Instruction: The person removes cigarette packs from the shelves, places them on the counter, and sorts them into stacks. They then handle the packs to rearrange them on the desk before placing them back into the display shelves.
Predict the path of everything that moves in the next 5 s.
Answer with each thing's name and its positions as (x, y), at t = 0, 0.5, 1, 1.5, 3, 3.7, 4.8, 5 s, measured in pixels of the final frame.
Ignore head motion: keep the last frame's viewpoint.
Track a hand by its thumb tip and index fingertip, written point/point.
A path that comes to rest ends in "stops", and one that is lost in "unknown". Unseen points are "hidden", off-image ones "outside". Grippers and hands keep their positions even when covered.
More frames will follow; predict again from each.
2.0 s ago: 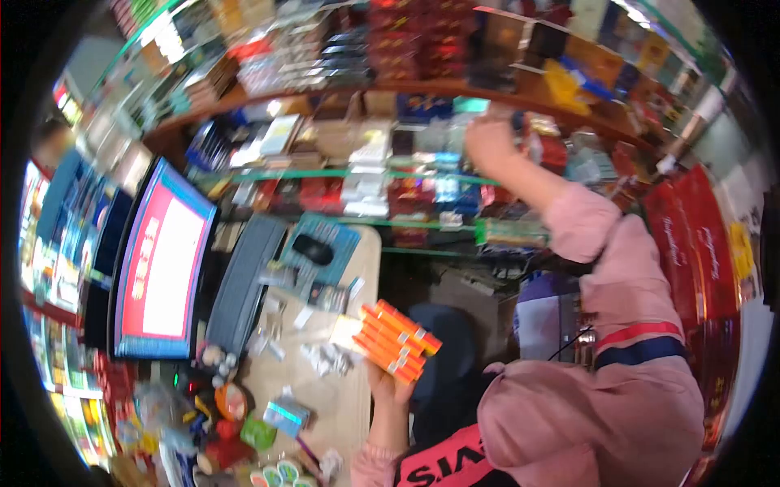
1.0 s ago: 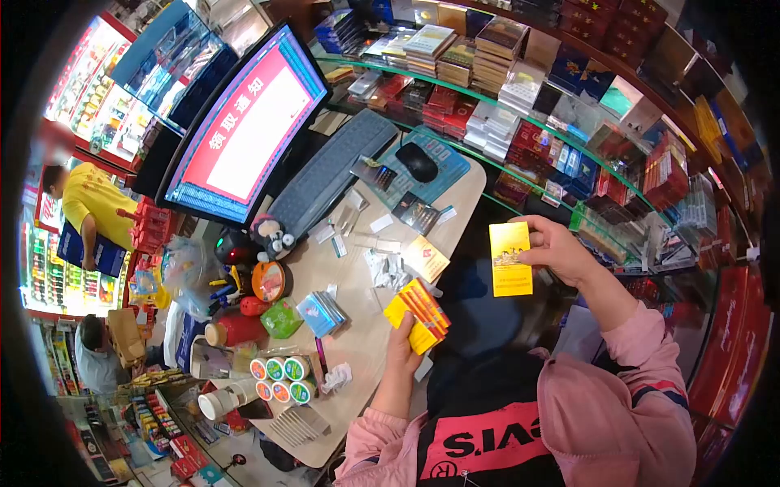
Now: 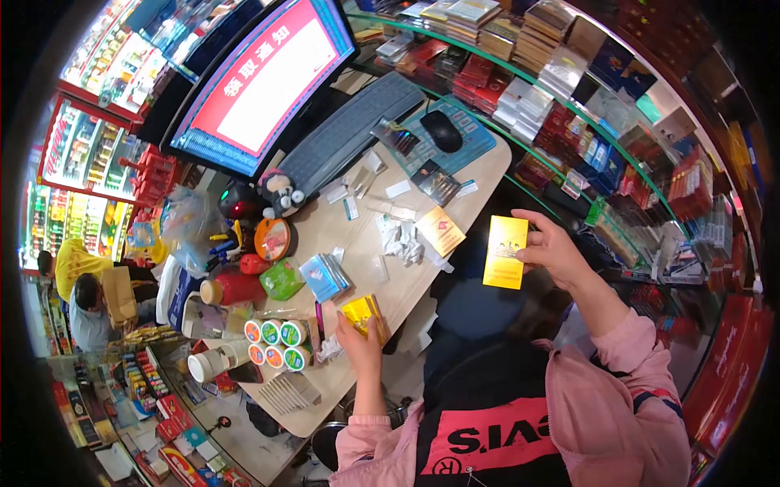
single yellow cigarette pack: (506, 252) (502, 268) (500, 265) (511, 274) (437, 179) (426, 201) (422, 180) (422, 180)
clear plastic pack holder: (378, 268) (376, 264) (366, 273) (372, 279) (395, 319) (399, 314) (393, 316) (393, 318)
left hand: (371, 320)/(339, 311) (387, 269)/(365, 254) (364, 274)/(352, 252) (349, 277)/(353, 253) (379, 300)/(395, 295) (380, 295)/(396, 292) (374, 294)/(389, 290) (375, 296)/(389, 292)
right hand: (519, 256)/(514, 216) (514, 271)/(512, 234) (513, 268)/(511, 233) (513, 246)/(504, 240) (395, 188)/(398, 186) (391, 187)/(395, 190) (391, 155)/(398, 159) (393, 157)/(398, 161)

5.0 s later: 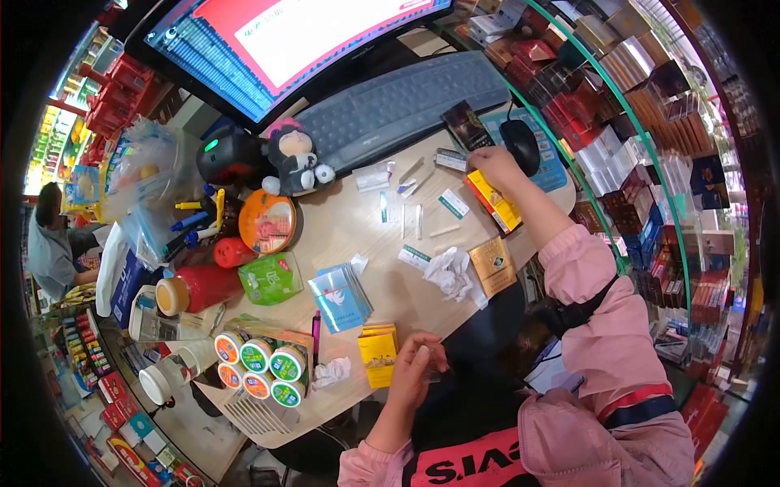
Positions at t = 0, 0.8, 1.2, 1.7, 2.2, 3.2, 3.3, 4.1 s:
single yellow cigarette pack: (492, 201) (480, 206) (501, 217) (509, 257) (495, 217) (454, 208) (455, 207) (428, 281)
clear plastic pack holder: (433, 369) (427, 370) (430, 370) hidden hidden (427, 372) (427, 373) (413, 356)
clear plastic holder with price label: (451, 161) (417, 168) (441, 174) (487, 201) (444, 176) hidden hidden (456, 208)
clear plastic holder with price label: (372, 179) (372, 179) (372, 179) (372, 179) (372, 179) (390, 186) (391, 185) (451, 191)
left hand: (425, 348)/(437, 340) (420, 350)/(432, 342) (422, 348)/(434, 341) (426, 346)/(437, 339) (427, 346)/(436, 339) (422, 349)/(432, 341) (421, 349)/(432, 341) (391, 341)/(414, 322)
right hand: (466, 159)/(466, 166) (435, 171)/(433, 170) (449, 176)/(443, 184) (474, 187)/(480, 208) (457, 162)/(453, 161) (402, 172)/(400, 174) (403, 172)/(401, 174) (381, 229)/(390, 239)

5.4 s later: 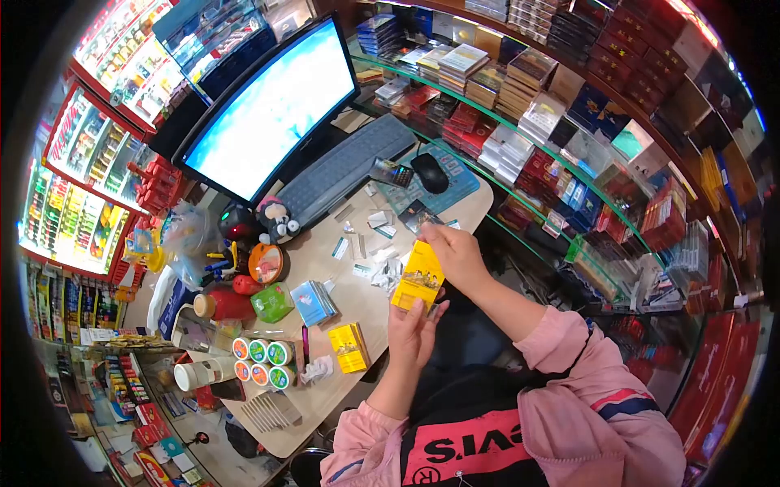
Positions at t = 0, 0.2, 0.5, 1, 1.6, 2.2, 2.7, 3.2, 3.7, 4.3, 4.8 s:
single yellow cigarette pack: (418, 276) (429, 282) (452, 273) (461, 313) (465, 291) (633, 160) (626, 146) (630, 147) (627, 144) stops
clear plastic pack holder: (414, 308) (425, 309) (420, 309) (436, 313) hidden hidden hidden hidden hidden hidden hidden
left hand: (420, 300)/(412, 279) (415, 295)/(411, 274) (398, 286)/(410, 272) (421, 288)/(450, 287) (446, 281)/(468, 285) (459, 279)/(494, 288) (446, 286)/(478, 291) (444, 287)/(477, 290) (445, 289)/(476, 291) (446, 291)/(477, 293) (429, 298)/(460, 298)
right hand: (429, 226)/(424, 240) (433, 239)/(437, 242) (465, 267)/(458, 256) (486, 308)/(466, 313) (483, 323)/(483, 318) (621, 185)/(620, 182) (622, 160)/(620, 156) (623, 157)/(623, 156) (622, 151)/(619, 151) (624, 150)/(623, 147) (626, 156)/(624, 150)

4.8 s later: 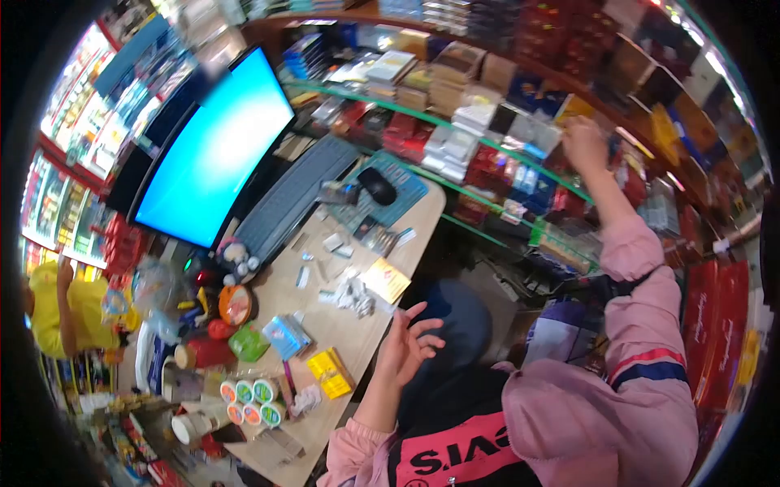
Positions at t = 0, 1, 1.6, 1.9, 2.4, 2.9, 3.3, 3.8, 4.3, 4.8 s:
left hand: (392, 313)/(424, 306) (342, 389)/(337, 383) (405, 413)/(402, 410) (389, 403)/(387, 399) (338, 410)/(332, 408) (295, 437)/(279, 449) (288, 445)/(244, 446) (284, 443)/(247, 442) (292, 451)/(254, 448) (291, 448)/(255, 448)
right hand: (570, 130)/(568, 125) (420, 299)/(416, 286) (475, 341)/(471, 332) (477, 352)/(474, 343) (479, 344)/(476, 336) (478, 342)/(475, 333) (481, 334)/(480, 326) (471, 337)/(468, 328) (474, 333)/(472, 323) (460, 335)/(459, 326)

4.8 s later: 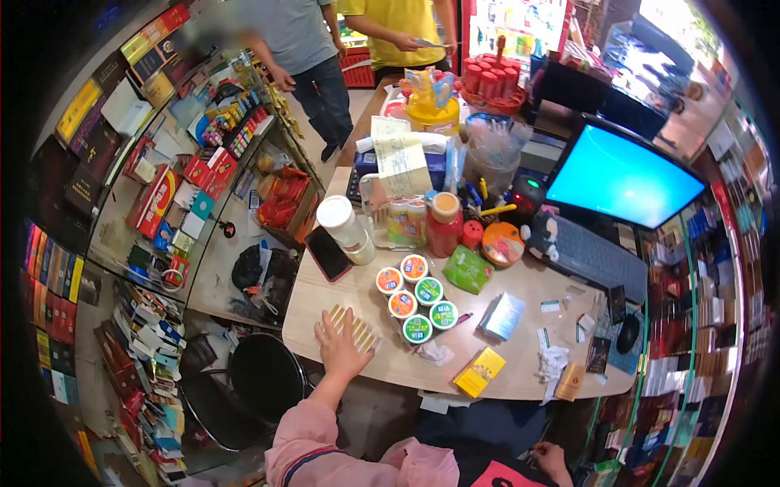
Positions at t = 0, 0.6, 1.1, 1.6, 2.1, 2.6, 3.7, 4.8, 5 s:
stack of white and gold cigarette packs: (353, 331) (353, 331) (353, 331) (353, 331) (353, 328) (351, 336) (649, 480) (705, 426) (705, 415)
left hand: (368, 351)/(350, 311) (369, 349)/(348, 310) (371, 349)/(349, 309) (373, 349)/(354, 308) (368, 356)/(351, 307) (357, 350)/(337, 306) (654, 485)/(649, 476) (713, 423)/(703, 426) (717, 410)/(708, 414)
right hand: (531, 454)/(536, 449) (512, 419)/(515, 402) (513, 422)/(511, 404) (511, 418)/(516, 399) (509, 426)/(511, 409) (514, 434)/(518, 418) outside/(646, 485) (705, 445)/(693, 433) (709, 429)/(693, 423)

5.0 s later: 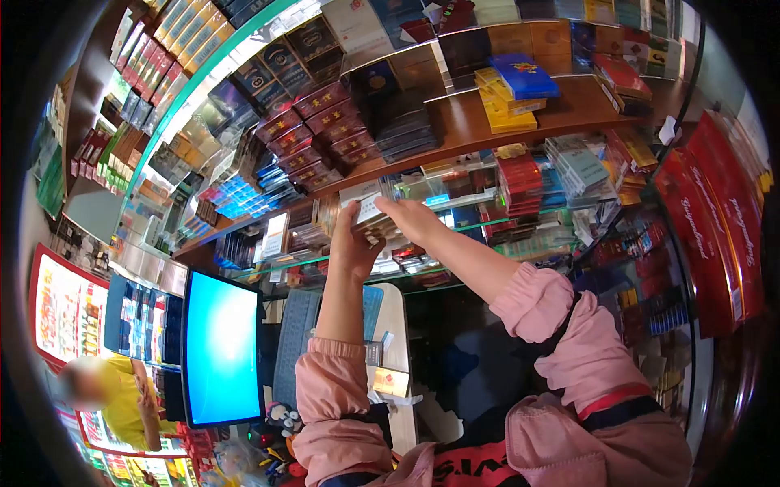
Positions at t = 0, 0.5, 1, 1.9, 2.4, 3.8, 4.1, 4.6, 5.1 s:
stack of yellow cigarette packs: hidden hidden hidden (388, 464) (391, 466) (469, 318) (462, 391) (479, 383) (491, 388)
left hand: (351, 203)/(368, 204) (357, 246)/(375, 243) (359, 249)/(381, 238) (399, 465)/(372, 476) (402, 465)/(387, 465) (418, 413)/(427, 401) (465, 395)/(459, 388) (478, 383)/(471, 378) (489, 389)/(483, 379)
right hand: (377, 200)/(391, 215) (374, 196)/(379, 207) (367, 188)/(372, 194) (441, 359)/(441, 356) (441, 376)/(439, 369) (477, 327)/(480, 312) (475, 380)/(471, 374) (476, 339)/(484, 329) (478, 332)/(480, 326)

